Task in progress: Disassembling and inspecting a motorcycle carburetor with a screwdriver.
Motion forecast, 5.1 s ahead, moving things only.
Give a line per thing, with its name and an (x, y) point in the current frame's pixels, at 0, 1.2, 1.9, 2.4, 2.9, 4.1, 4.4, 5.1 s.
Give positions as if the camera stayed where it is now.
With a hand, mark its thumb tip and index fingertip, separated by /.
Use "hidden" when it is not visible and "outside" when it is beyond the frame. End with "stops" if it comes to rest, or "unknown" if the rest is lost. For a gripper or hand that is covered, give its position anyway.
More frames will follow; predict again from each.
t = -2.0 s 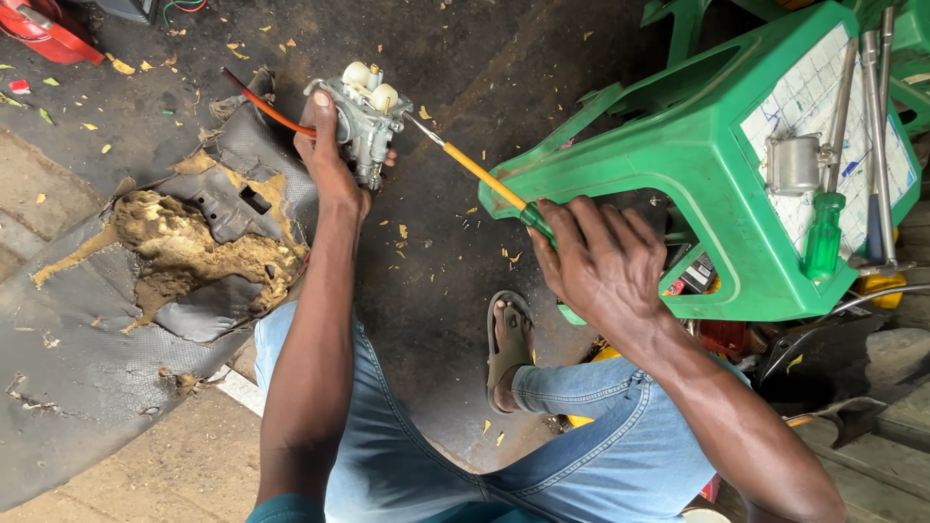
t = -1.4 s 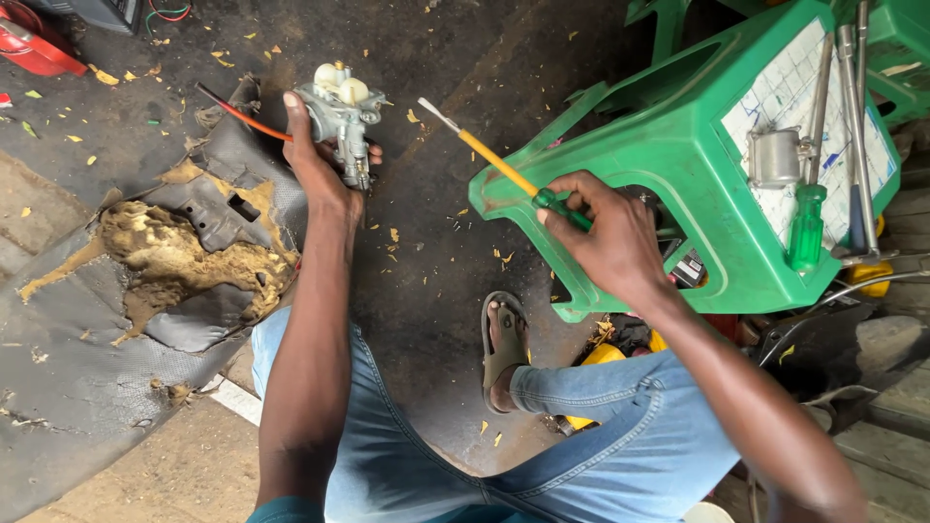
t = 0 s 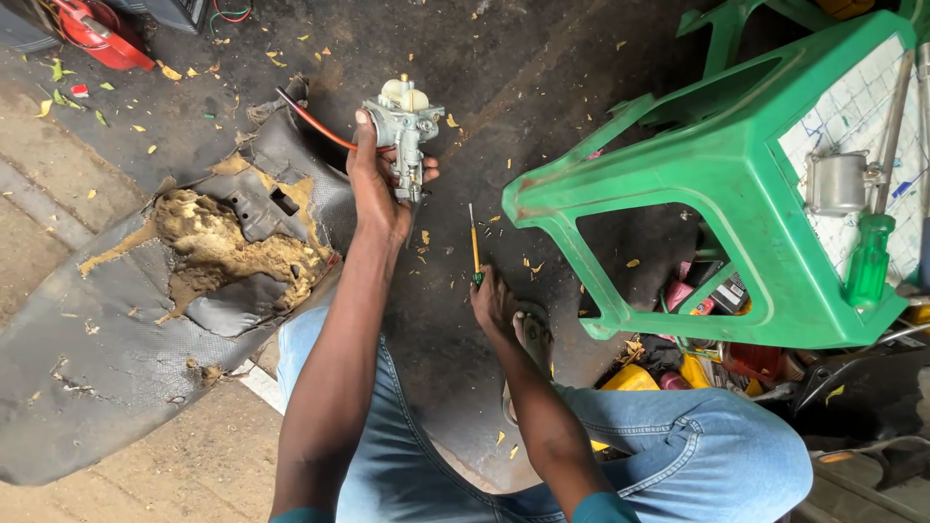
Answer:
silver carburetor with orange hose: (403, 131) (405, 130) (410, 132) (405, 130) (384, 122) (360, 110) (413, 124) (339, 109)
yellow-shaft screwdriver with green handle: (475, 256) (474, 277) (474, 277) (475, 255) (439, 189) (348, 210) (364, 231) (433, 100)
left hand: (358, 117)/(409, 124) (351, 114)/(419, 111) (372, 110)/(402, 130) (363, 108)/(399, 127) (332, 108)/(393, 109) (298, 97)/(370, 79) (350, 102)/(418, 96) (278, 107)/(347, 74)
right hand: (472, 284)/(484, 269) (464, 171)/(479, 146) (467, 217)/(469, 205) (471, 279)/(480, 267) (452, 202)/(439, 206) (462, 153)/(469, 129) (449, 118)/(447, 107) (531, 124)/(533, 138)

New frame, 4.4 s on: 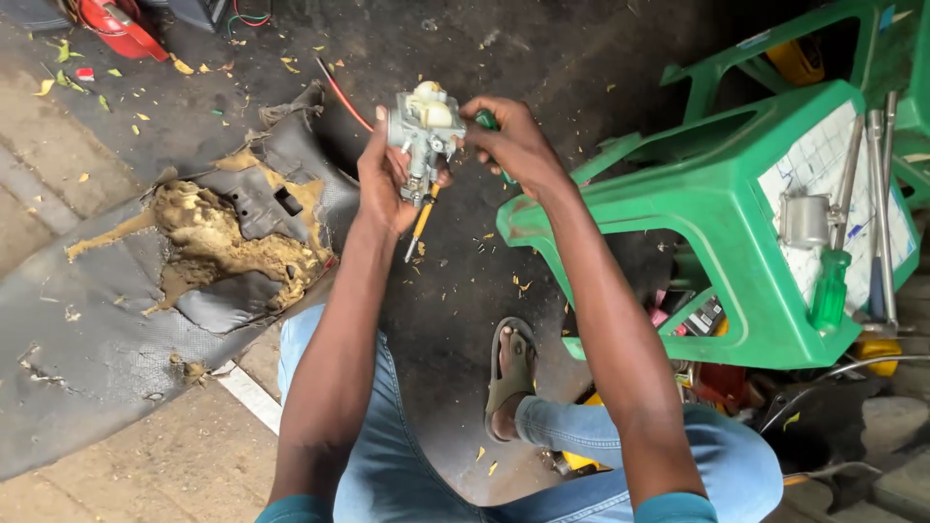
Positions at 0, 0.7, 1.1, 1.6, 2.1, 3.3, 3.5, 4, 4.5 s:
silver carburetor with orange hose: (424, 134) (353, 116) (313, 113) (307, 110) (317, 112) (329, 121) (337, 120) (357, 124) (309, 117)
yellow-shaft screwdriver with green handle: (421, 221) (471, 110) (403, 184) (392, 187) (397, 185) (396, 193) (397, 191) (410, 196) (416, 122)
left hand: (366, 109)/(429, 108) (296, 110)/(363, 83) (265, 114)/(327, 87) (254, 113)/(315, 87) (261, 112)/(323, 87) (272, 109)/(351, 95) (278, 110)/(357, 96) (299, 113)/(372, 98) (257, 120)/(323, 93)
right hand: (457, 130)/(455, 120) (532, 141)/(533, 153) (441, 218)/(444, 216) (431, 240)/(444, 213) (425, 239)/(434, 215) (418, 227)/(417, 209) (415, 229)/(416, 209) (427, 220)/(420, 208) (463, 162)/(469, 122)

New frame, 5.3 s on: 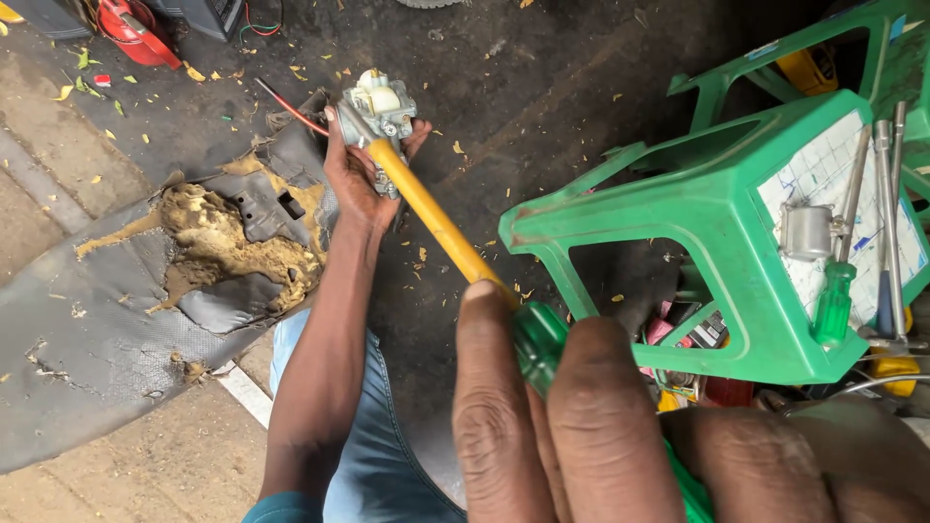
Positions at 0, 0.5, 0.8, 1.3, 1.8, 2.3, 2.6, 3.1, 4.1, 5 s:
silver carburetor with orange hose: (376, 119) (372, 130) (387, 120) (417, 137) (429, 143) (436, 146) (435, 145) (426, 143) (362, 111) (393, 91)
yellow-shaft screwdriver with green handle: hidden hidden (479, 198) (547, 225) (544, 219) (545, 226) (534, 235) (534, 221) (473, 187) (524, 144)
left hand: (324, 115)/(385, 101) (328, 126)/(393, 116) (333, 119)/(392, 108) (378, 116)/(412, 117) (398, 123)/(420, 135) (406, 128)/(417, 138) (406, 128)/(416, 141) (398, 125)/(408, 141) (352, 112)/(342, 104) (384, 100)/(378, 89)

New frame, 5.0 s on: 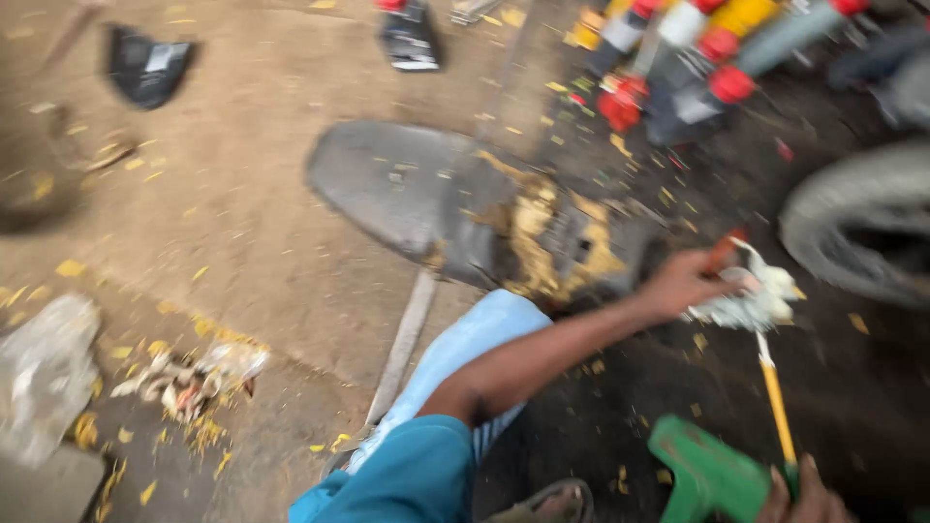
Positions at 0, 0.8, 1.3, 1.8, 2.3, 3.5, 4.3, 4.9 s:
silver carburetor with orange hose: (751, 293) (733, 319) (743, 354) (752, 363) (755, 363) (759, 359) (759, 366) (767, 357)
yellow-shaft screwdriver with green handle: (780, 418) (780, 447) (798, 490) (786, 499) (776, 502) (818, 385) (821, 409) (841, 424)
left hand: (741, 292)/(737, 281) (734, 302)/(709, 309) (748, 332)/(719, 337) (758, 336)/(735, 345) (761, 339)/(739, 346) (759, 328)/(759, 344) (756, 338)/(733, 347) (765, 328)/(753, 341)
right hand: (783, 441)/(814, 426) (796, 514)/(824, 497) outside outside outside (792, 387)/(772, 386) (791, 398)/(775, 400) (796, 431)/(799, 420)

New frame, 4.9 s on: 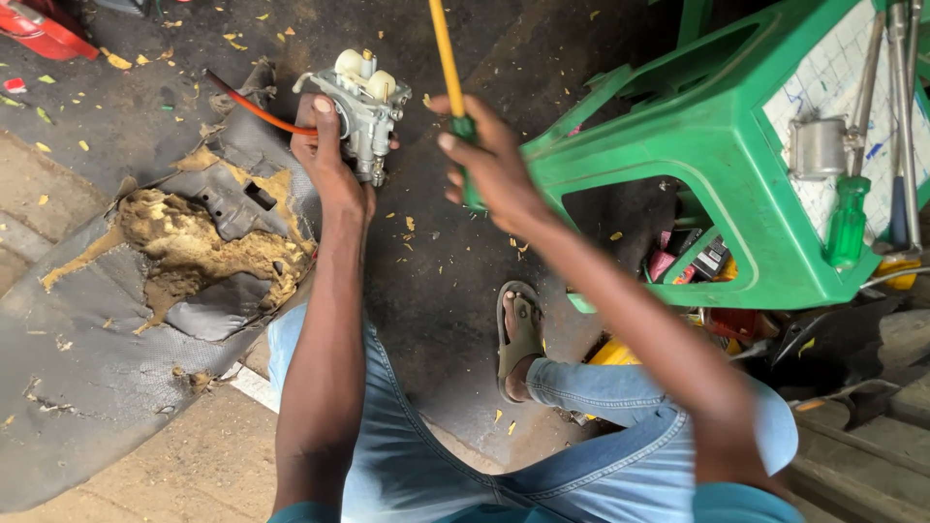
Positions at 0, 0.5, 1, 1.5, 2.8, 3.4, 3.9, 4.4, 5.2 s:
silver carburetor with orange hose: (363, 112) (377, 116) (393, 125) (396, 127) (393, 125) (399, 128) (390, 126) (412, 126) (408, 126)
yellow-shaft screwdriver with green handle: (453, 90) (521, 204) (516, 204) (521, 202) (520, 201) (526, 196) (533, 191) (463, 77) (474, 84)
left hand: (321, 100)/(345, 111) (327, 104)/(364, 100) (355, 113)/(373, 126) (361, 120)/(369, 140) (359, 111)/(371, 128) (363, 114)/(370, 135) (357, 111)/(366, 131) (384, 112)/(383, 131) (387, 118)/(382, 135)
right hand: (442, 138)/(438, 122) (554, 255)/(547, 203) (551, 253)/(544, 204) (560, 243)/(556, 205) (565, 238)/(562, 202) (572, 229)/(575, 195) (585, 224)/(584, 190) (450, 136)/(453, 137) (445, 134)/(453, 142)

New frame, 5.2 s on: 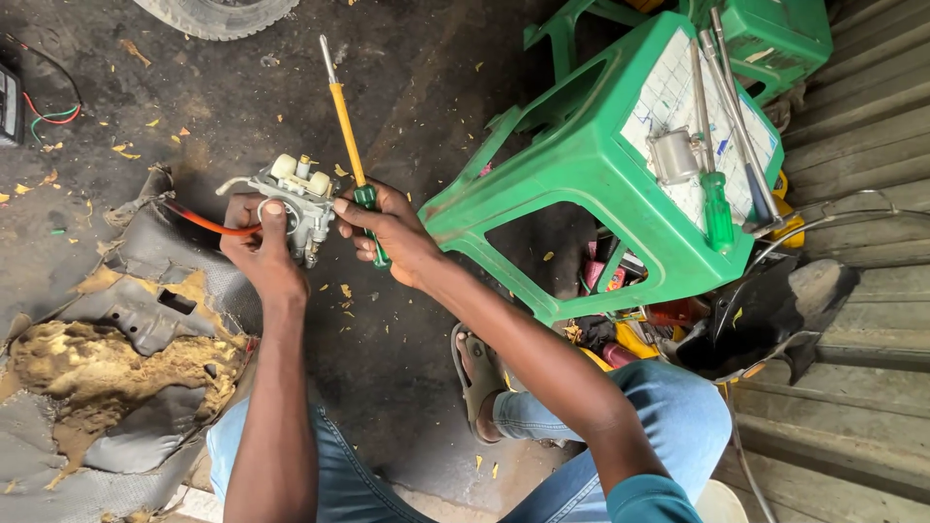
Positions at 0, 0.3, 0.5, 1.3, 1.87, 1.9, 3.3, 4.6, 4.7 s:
silver carburetor with orange hose: (301, 203) (297, 202) (298, 203) (303, 205) (258, 210) (255, 208) (285, 212) (272, 208) (271, 209)
yellow-shaft screwdriver with green handle: (353, 153) (350, 160) (349, 163) (367, 155) (412, 205) (415, 214) (420, 253) (335, 167) (311, 172)
left hand: (277, 202)/(276, 217) (271, 201)/(273, 214) (275, 203)/(274, 217) (282, 202)/(282, 217) (209, 205)/(235, 210) (209, 205)/(236, 209) (244, 213)/(256, 230) (223, 209)/(251, 202) (221, 209)/(254, 196)
right hand: (338, 204)/(348, 209) (336, 199)/(342, 213) (339, 200)/(344, 214) (348, 206)/(352, 206) (452, 251)/(443, 210) (460, 258)/(450, 217) (473, 273)/(475, 254) (338, 224)/(325, 205) (319, 218)/(306, 195)

